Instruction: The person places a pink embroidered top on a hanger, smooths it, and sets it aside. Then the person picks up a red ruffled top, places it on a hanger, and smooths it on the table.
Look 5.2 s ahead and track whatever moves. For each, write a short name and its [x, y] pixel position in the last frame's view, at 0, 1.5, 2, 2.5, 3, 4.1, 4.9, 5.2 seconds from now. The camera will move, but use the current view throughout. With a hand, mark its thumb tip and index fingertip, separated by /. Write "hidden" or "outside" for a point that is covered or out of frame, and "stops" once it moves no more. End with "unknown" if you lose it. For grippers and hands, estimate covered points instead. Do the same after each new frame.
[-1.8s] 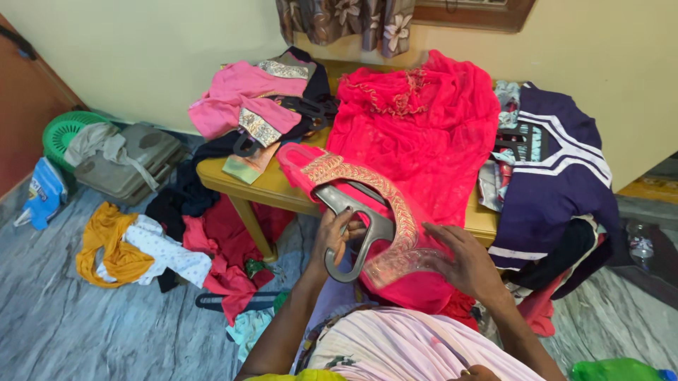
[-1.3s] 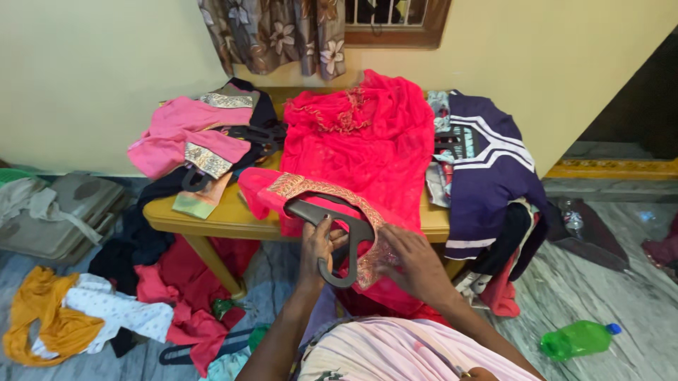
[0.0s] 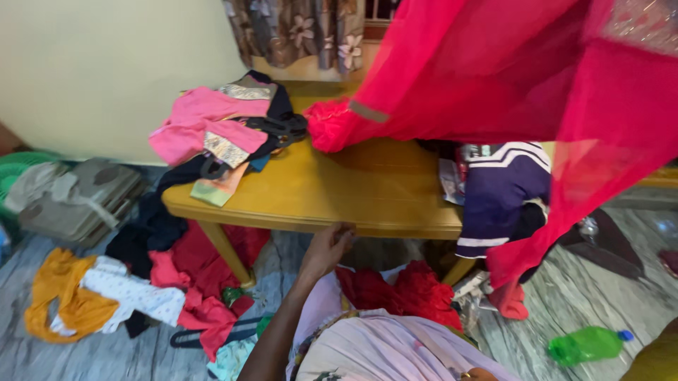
pink gold-embroidered dress: [530, 85] outside outside outside [581, 143] [505, 141] stops
dark grey plastic hanger: hidden hidden hidden outside [602, 2] [436, 129] stops
left hand: [352, 234]/[354, 227] [392, 306]/[405, 294] [438, 212]/[434, 209] [430, 200]/[423, 198] [432, 190]/[426, 188] [426, 189]/[420, 187] [435, 184]/[428, 185] [509, 147]/[515, 138]
right hand: [554, 171]/[562, 169] outside outside outside [607, 18]/[612, 22] [435, 143]/[450, 126] [476, 149]/[491, 137] [482, 164]/[494, 148]

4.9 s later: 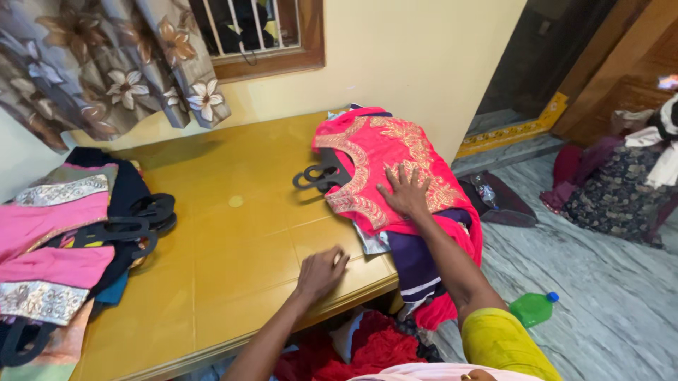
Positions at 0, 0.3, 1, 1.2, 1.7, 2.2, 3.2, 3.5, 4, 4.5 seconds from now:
pink gold-embroidered dress: [403, 169] [403, 173] [406, 165] [406, 163] [412, 169] [391, 164] [400, 146] [397, 149] [443, 164] [400, 149]
dark grey plastic hanger: [326, 175] [326, 175] [326, 175] [326, 175] [326, 175] [325, 176] [343, 149] [342, 156] [411, 77] [344, 156]
navy top with white stripes: [418, 262] [418, 262] [418, 262] [418, 262] [418, 262] [418, 262] [411, 234] [414, 236] [424, 204] [416, 238]
left hand: [348, 256]/[342, 257] [409, 178]/[411, 165] [397, 194]/[398, 175] [379, 228]/[393, 199] [385, 226]/[390, 213] [309, 197]/[307, 199] [348, 174]/[343, 171] [351, 172]/[348, 167] [345, 178]/[337, 167] [345, 175]/[337, 165]
right hand: [377, 187]/[388, 167] [389, 198]/[395, 177] [412, 188]/[412, 172] [424, 222]/[425, 213] [391, 231]/[395, 211] [340, 213]/[338, 177] [360, 161]/[359, 150] [363, 173]/[354, 154] [415, 105]/[418, 99] [359, 197]/[362, 155]

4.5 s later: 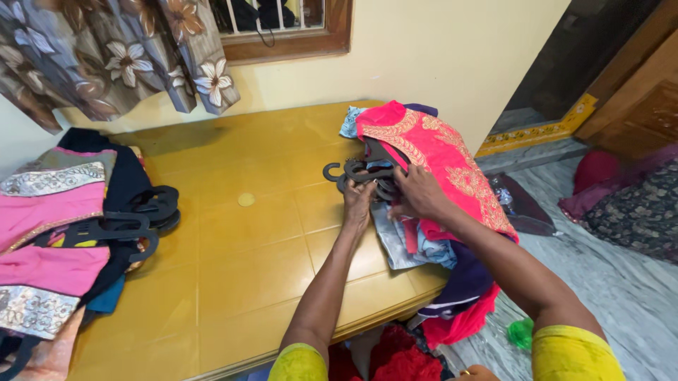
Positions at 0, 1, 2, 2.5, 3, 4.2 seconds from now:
pink gold-embroidered dress: [445, 164] [442, 165] [474, 111] [442, 170] [445, 165] [454, 175]
dark grey plastic hanger: [376, 164] [370, 166] [474, 78] [370, 170] [373, 155] [378, 163]
navy top with white stripes: [464, 275] [463, 271] [523, 233] [476, 284] [478, 285] hidden
light blue floral garment: [434, 249] [430, 249] [458, 132] hidden hidden hidden
dark pink top with silver embroidery: [410, 235] [410, 235] [410, 235] [432, 243] [436, 239] [448, 249]
left hand: [375, 185]/[366, 173] [374, 188]/[379, 185] [377, 195]/[368, 179] [364, 189]/[359, 179] [364, 190]/[355, 173] [376, 191]/[370, 171]
right hand: [392, 214]/[399, 167] [396, 206]/[393, 177] [484, 105]/[486, 102] [384, 199]/[389, 175] [397, 171]/[397, 157] [400, 177]/[403, 166]

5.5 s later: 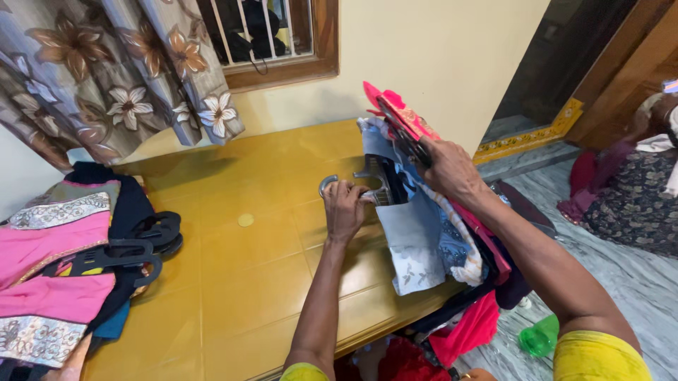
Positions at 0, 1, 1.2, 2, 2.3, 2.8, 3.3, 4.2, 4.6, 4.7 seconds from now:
pink gold-embroidered dress: [424, 132] [440, 198] [440, 201] [434, 217] [424, 235] [469, 289] stops
dark grey plastic hanger: [405, 132] [342, 208] [343, 212] [348, 236] stops
navy top with white stripes: [514, 280] hidden hidden outside stops
dark pink top with silver embroidery: [482, 238] [411, 301] stops
pale grey-blue garment: [415, 243] [390, 290] stops
red ruffled top: [403, 362] [403, 362] [403, 362] [403, 362] [403, 362] [403, 362] outside outside outside outside
left hand: [370, 198]/[366, 190] [306, 221]/[298, 211] [303, 222]/[297, 215] [370, 232]/[358, 212] [367, 290]/[359, 256] outside outside outside outside outside
right hand: [419, 165]/[422, 150] [360, 229]/[357, 207] [356, 241]/[356, 207] [375, 233]/[376, 207] [358, 238]/[357, 213] [386, 278]/[377, 246] outside outside outside outside

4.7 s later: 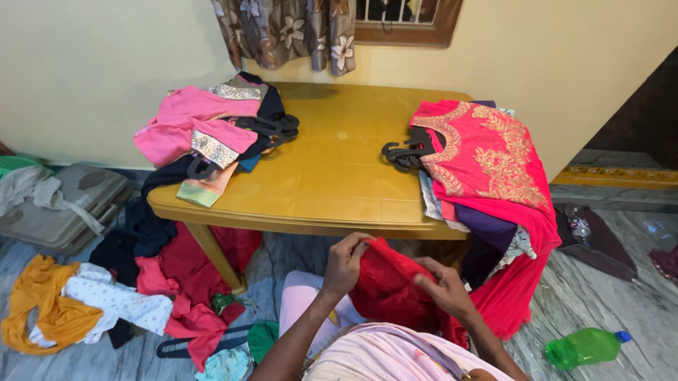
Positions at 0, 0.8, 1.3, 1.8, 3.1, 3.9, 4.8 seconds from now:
red ruffled top: [394, 288] [382, 303] [396, 258] [481, 249] [406, 242] [385, 280] [434, 250]
left hand: [366, 241]/[371, 239] [410, 284]/[426, 281] [376, 187]/[391, 179] [412, 282]/[409, 253] [365, 219]/[367, 211] [410, 227]/[410, 217] [336, 205]/[347, 193]
right hand: [415, 279]/[412, 264] [420, 294]/[399, 249] [467, 272]/[455, 248] [533, 256]/[514, 230] [428, 228]/[431, 225] [405, 266]/[411, 241] [543, 194]/[516, 168]

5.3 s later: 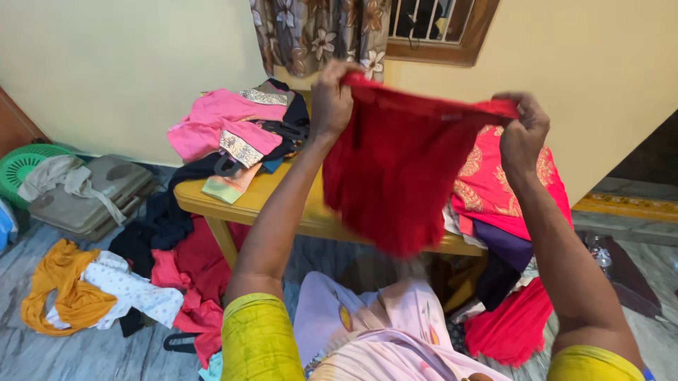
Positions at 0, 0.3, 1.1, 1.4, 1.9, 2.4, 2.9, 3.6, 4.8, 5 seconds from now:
red ruffled top: [403, 159] [386, 137] [367, 176] stops
pink silver-cuffed blouse on hanger: [226, 125] [226, 125] [226, 125] [226, 125] [226, 125] [217, 114] [226, 116] [249, 116] [360, 235] [362, 235]
left hand: [344, 81]/[356, 70] [316, 136]/[329, 124] [350, 194]/[344, 177] [346, 190]/[343, 174] [271, 160]/[262, 141] [272, 147]/[271, 131] [270, 150]/[268, 141] [234, 87]/[227, 84] [336, 205]/[330, 205] [341, 208]/[335, 211]
right hand: [510, 127]/[498, 97] [461, 170]/[446, 152] [379, 208]/[380, 189] [377, 207]/[379, 187] [377, 203]/[380, 185] [380, 204]/[383, 187] [381, 202]/[383, 185] [386, 204]/[389, 186] [430, 223]/[431, 213] [431, 222]/[431, 212]

